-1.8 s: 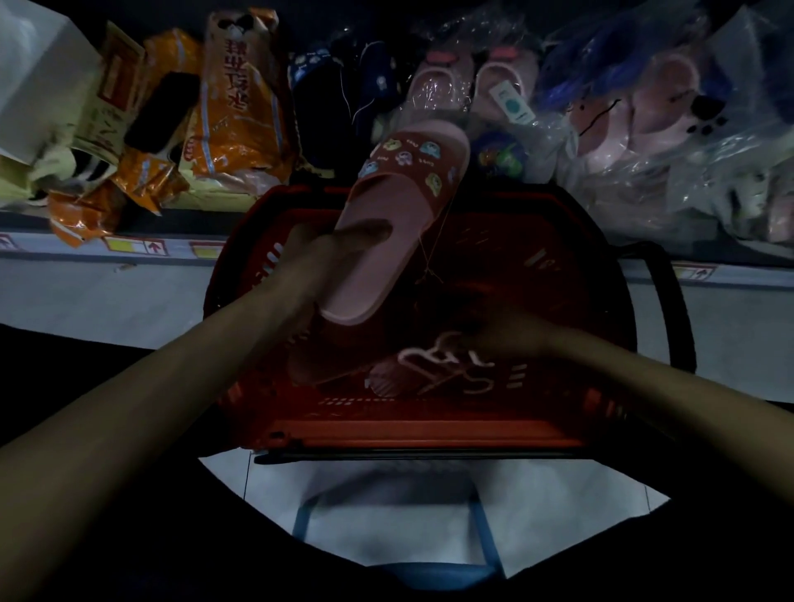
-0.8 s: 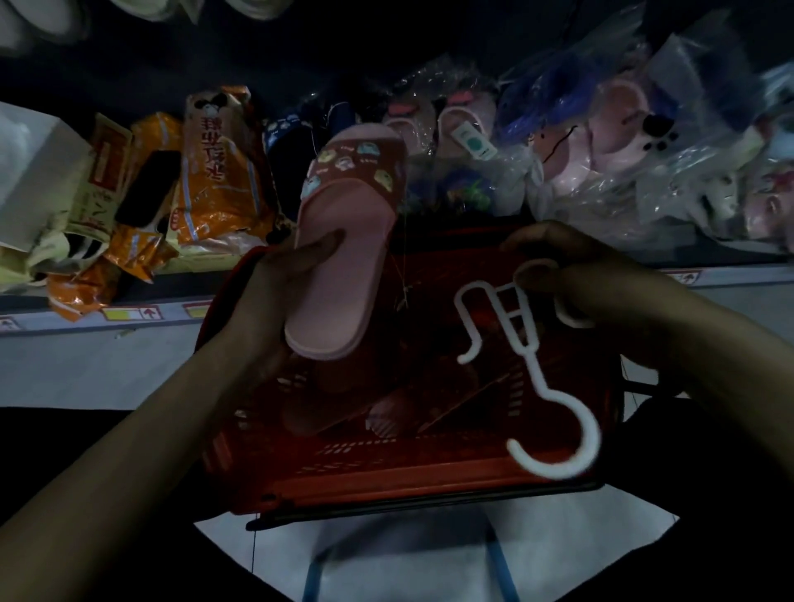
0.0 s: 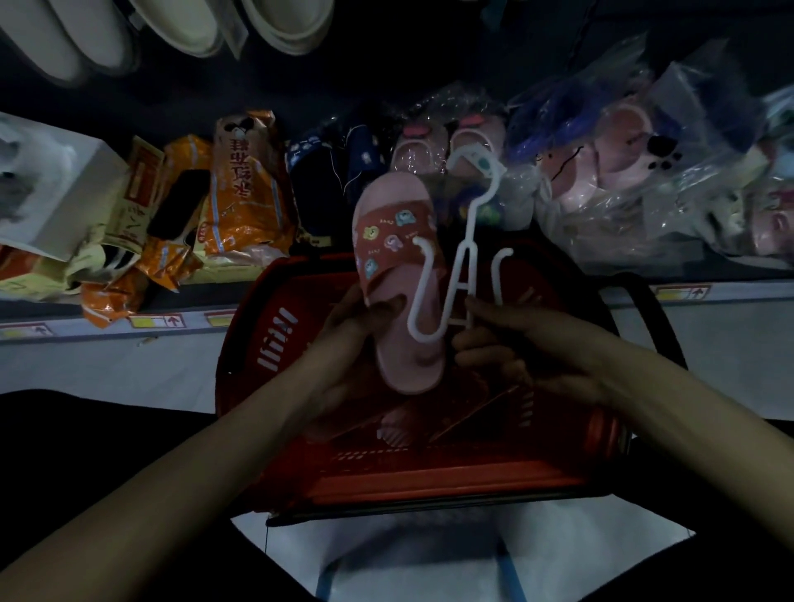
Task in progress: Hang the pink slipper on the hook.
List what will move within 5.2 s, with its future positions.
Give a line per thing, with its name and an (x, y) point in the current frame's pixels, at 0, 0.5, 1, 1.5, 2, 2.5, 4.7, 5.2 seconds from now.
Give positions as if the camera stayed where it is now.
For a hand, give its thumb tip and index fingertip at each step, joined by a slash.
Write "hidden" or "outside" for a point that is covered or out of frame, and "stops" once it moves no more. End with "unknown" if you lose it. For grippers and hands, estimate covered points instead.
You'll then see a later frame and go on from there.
pink slipper with cartoon strap: (399, 281) (400, 273) (415, 292) (403, 295) (383, 324) (347, 321) hidden (305, 329)
white plastic slipper hanger: (466, 254) (466, 274) (484, 241) (444, 253) (423, 272) (359, 236) hidden (298, 217)
left hand: (399, 305)/(403, 282) (399, 296)/(398, 272) (419, 342)/(397, 268) (417, 269)/(389, 203) (419, 271)/(422, 239) (352, 221)/(355, 232) unknown
right hand: (468, 307)/(457, 321) (470, 324)/(482, 343) (484, 281)/(477, 307) (454, 288)/(454, 318) (437, 302)/(443, 341) (464, 264)/(454, 240) unknown

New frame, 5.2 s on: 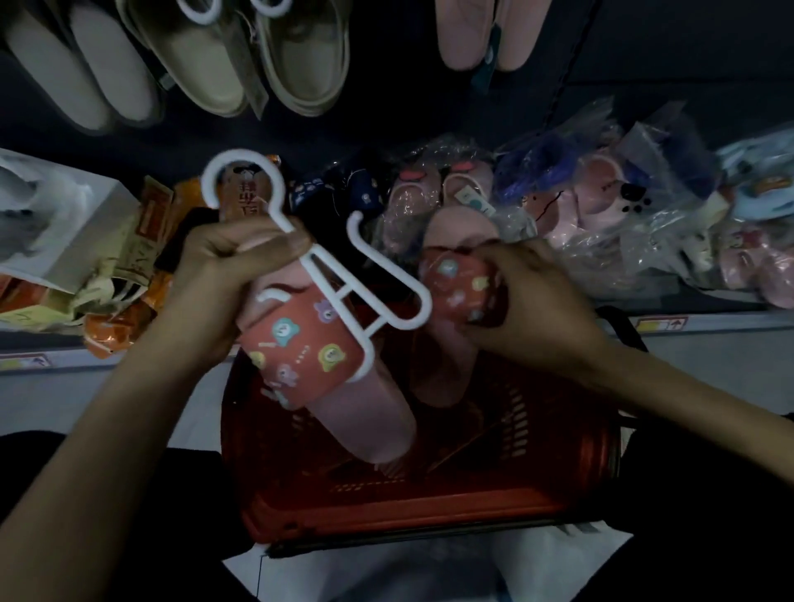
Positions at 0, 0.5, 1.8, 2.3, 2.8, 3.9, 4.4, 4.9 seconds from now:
pink slipper with cartoon strap: (320, 360) (375, 368) (390, 334) (404, 317) (428, 257) outside outside outside
white plastic slipper hanger: (316, 261) (415, 298) (442, 276) (476, 252) (524, 205) outside outside outside
pink slipper with cartoon strap: (453, 298) (454, 224) (436, 312) (455, 306) (479, 290) (552, 95) (526, 46) (522, 43)
left hand: (303, 245)/(310, 255) (400, 282)/(406, 286) (438, 278)/(442, 270) (433, 249)/(426, 225) (440, 279)/(400, 200) outside outside outside
right hand: (459, 328)/(471, 256) (472, 263)/(503, 184) (433, 313)/(435, 292) (458, 274)/(465, 288) (495, 227)/(510, 257) outside outside outside

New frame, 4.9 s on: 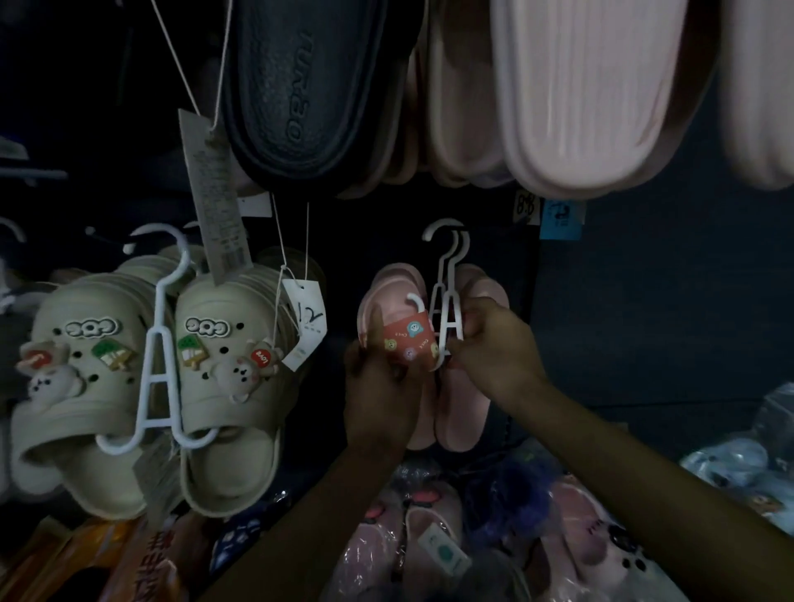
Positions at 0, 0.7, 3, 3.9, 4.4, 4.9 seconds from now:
pink slipper with cartoon strap: (404, 345) (412, 504) stops
pink slipper with cartoon strap: (466, 370) (472, 402) stops
left hand: (422, 352)/(369, 303) (449, 530)/(411, 380) outside outside outside outside
right hand: (456, 341)/(450, 320) (493, 538)/(514, 353) outside outside outside outside

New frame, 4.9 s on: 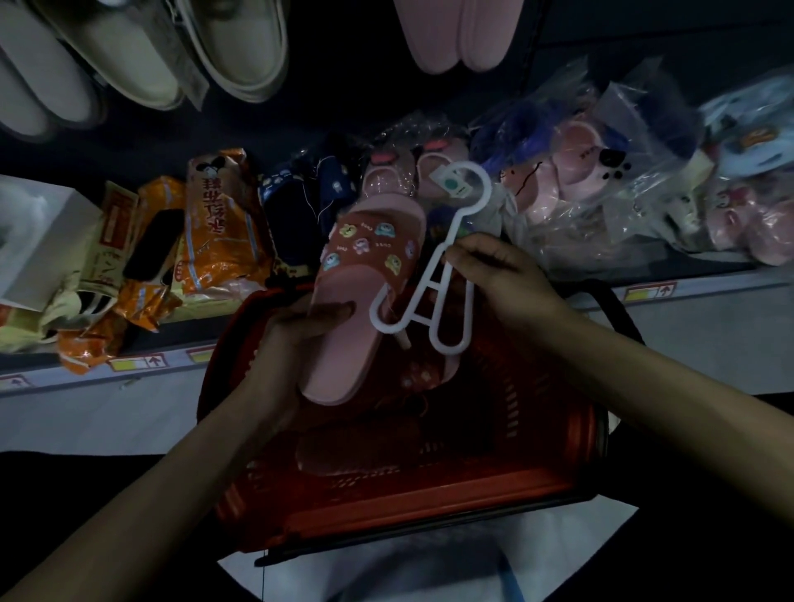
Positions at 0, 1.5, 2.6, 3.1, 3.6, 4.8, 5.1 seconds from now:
pink slipper with cartoon strap: (362, 295) (378, 320) (348, 304) (338, 309) (324, 315) (350, 370) (350, 344)
white plastic slipper hanger: (442, 257) (409, 250) (332, 218) (299, 213) (252, 206) (393, 316) (387, 286)
pink slipper with cartoon strap: (419, 375) (419, 375) hidden hidden (424, 337) (440, 250) (429, 297)
left hand: (348, 308)/(355, 293) (404, 286)/(400, 259) (359, 250)/(362, 236) unknown
right hand: (450, 253)/(438, 260) (418, 246)/(419, 262) (444, 307)/(440, 292) unknown

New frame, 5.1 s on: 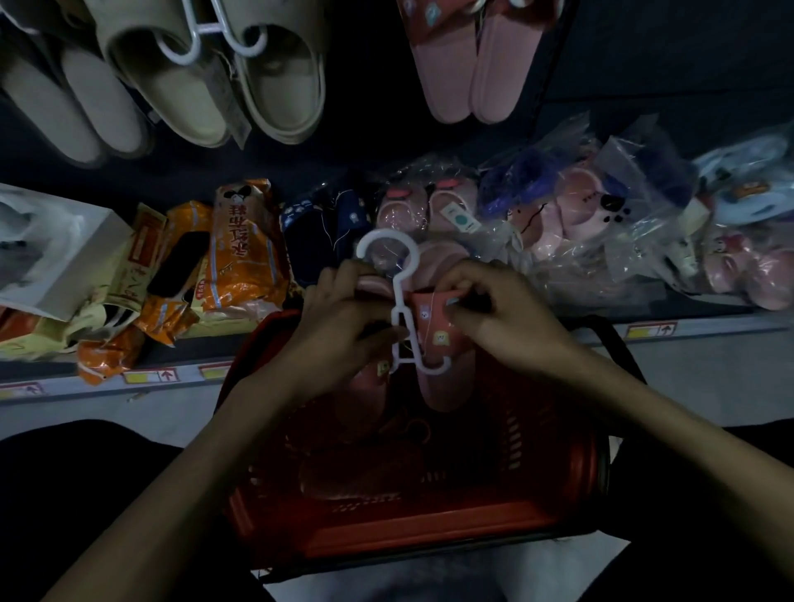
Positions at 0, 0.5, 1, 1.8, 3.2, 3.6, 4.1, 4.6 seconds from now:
pink slipper with cartoon strap: (365, 366) (371, 350) (384, 337) (386, 310) (381, 332) (421, 299) (440, 233) (468, 118)
white plastic slipper hanger: (402, 313) (401, 288) (423, 287) (450, 264) (410, 290) (459, 252) (510, 178) (559, 67)
pink slipper with cartoon strap: (443, 325) (430, 313) (445, 318) (454, 330) (445, 303) (481, 280) (527, 231) (557, 153)
left hand: (406, 328)/(407, 325) (408, 305)/(409, 299) (403, 285)/(413, 283) (412, 325)/(377, 230) (420, 282)/(416, 288) (465, 245)/(451, 249) (455, 249)/(412, 192) (509, 130)/(423, 53)
right hand: (453, 310)/(438, 301) (417, 313)/(422, 267) (425, 307)/(437, 301) (439, 284)/(453, 288) (435, 305)/(440, 284) (445, 260)/(461, 268) (499, 197)/(507, 188) (546, 84)/(552, 110)

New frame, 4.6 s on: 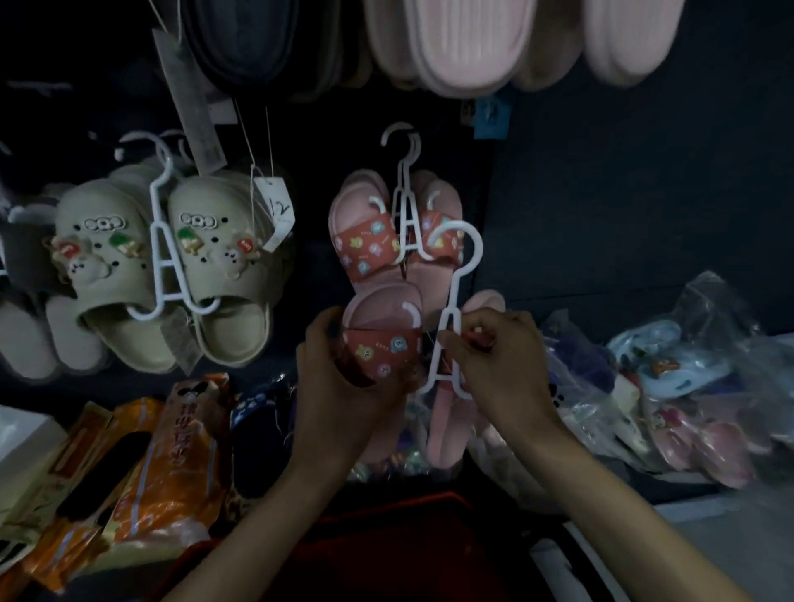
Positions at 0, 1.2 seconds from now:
pink slipper with cartoon strap: (382, 357) (366, 236)
white plastic slipper hanger: (452, 317) (413, 189)
pink slipper with cartoon strap: (462, 382) (437, 262)
left hand: (414, 371)/(345, 308) (391, 233)/(337, 210)
right hand: (444, 328)/(453, 346) (411, 187)/(420, 201)

